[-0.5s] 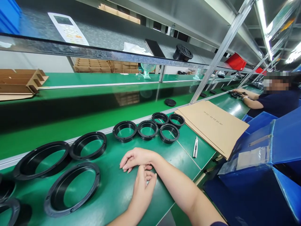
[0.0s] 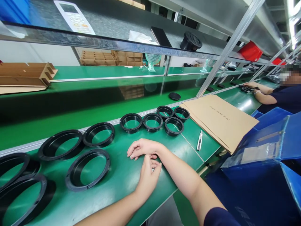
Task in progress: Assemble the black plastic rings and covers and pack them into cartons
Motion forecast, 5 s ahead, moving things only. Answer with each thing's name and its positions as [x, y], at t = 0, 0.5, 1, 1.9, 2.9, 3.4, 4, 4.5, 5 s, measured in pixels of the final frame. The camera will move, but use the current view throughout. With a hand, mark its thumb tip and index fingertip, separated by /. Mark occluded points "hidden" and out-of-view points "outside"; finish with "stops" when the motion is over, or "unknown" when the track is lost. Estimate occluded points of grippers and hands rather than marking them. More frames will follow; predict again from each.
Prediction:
round black vent cover: [174, 96] [174, 96] [174, 96] [174, 96] [169, 97] [158, 92] [140, 162] [146, 170] [143, 169]
left hand: [160, 164]/[156, 160] [160, 167]/[157, 152] [160, 167]/[158, 153] [162, 164]/[158, 159] unknown
right hand: [129, 162]/[129, 157] [148, 125]/[148, 122] [147, 126]/[147, 126] [128, 147]/[133, 147] [170, 92]/[170, 94] [160, 95]/[162, 100] outside [153, 175]/[145, 168] [166, 165]/[149, 162]

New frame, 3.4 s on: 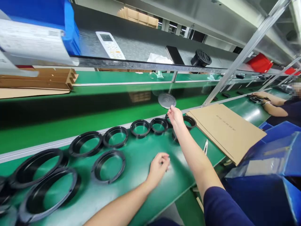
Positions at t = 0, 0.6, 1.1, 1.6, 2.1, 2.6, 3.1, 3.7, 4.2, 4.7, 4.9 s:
round black vent cover: [167, 100] [151, 175] [157, 181] [154, 178] [154, 177] [155, 177] [155, 178] [155, 178] [153, 174] [181, 128] [176, 140]
black plastic ring: [176, 134] [176, 134] [176, 134] [176, 134] [176, 134] [176, 134] [176, 134] [176, 134] [176, 134] [176, 134] [176, 145]
left hand: [170, 159]/[168, 157] [134, 159]/[153, 153] [141, 162]/[158, 157] [137, 159]/[157, 155] [137, 159]/[157, 155] [139, 159]/[158, 157] [139, 159]/[159, 158] [140, 159]/[159, 158] [143, 159]/[157, 161] [147, 161]/[158, 158] [147, 160]/[158, 159]
right hand: [170, 104]/[172, 108] [146, 220]/[140, 223] [164, 177]/[156, 170] [176, 170]/[160, 166] [178, 166]/[161, 166] [178, 166]/[161, 166] [177, 167]/[162, 167] [177, 167]/[162, 167] [151, 201]/[150, 172] [175, 132]/[185, 121] [168, 147]/[176, 132]

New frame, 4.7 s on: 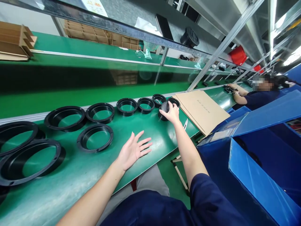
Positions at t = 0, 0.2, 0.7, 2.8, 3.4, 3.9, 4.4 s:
round black vent cover: [166, 107] [161, 118] [154, 127] hidden hidden hidden hidden
black plastic ring: [164, 114] [160, 122] [154, 132] hidden hidden hidden hidden
blue plastic box flap: [263, 185] [263, 185] [263, 185] [263, 185] [263, 185] [263, 185] outside
left hand: [134, 132]/[144, 132] [134, 132]/[144, 132] [134, 135]/[140, 137] unknown
right hand: [160, 111]/[170, 102] [154, 123]/[161, 112] [150, 123]/[154, 113] [76, 224]/outside unknown

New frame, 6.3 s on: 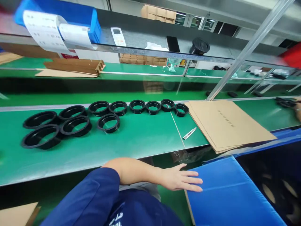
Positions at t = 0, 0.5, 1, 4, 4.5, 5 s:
silver utility knife: [190, 133] [190, 133] hidden [193, 123] [190, 125] [193, 126]
blue plastic box flap: [226, 195] [235, 210] [217, 147] stops
left hand: [184, 187]/[198, 191] [189, 189]/[206, 192] [149, 190]/[164, 196] unknown

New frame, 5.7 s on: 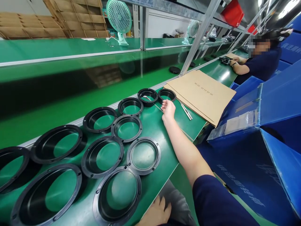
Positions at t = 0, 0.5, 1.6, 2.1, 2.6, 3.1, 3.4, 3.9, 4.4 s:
right hand: [167, 100]/[165, 101] [157, 103]/[156, 103] [154, 100]/[155, 104] [153, 103]/[154, 104] [151, 102]/[153, 105] stops

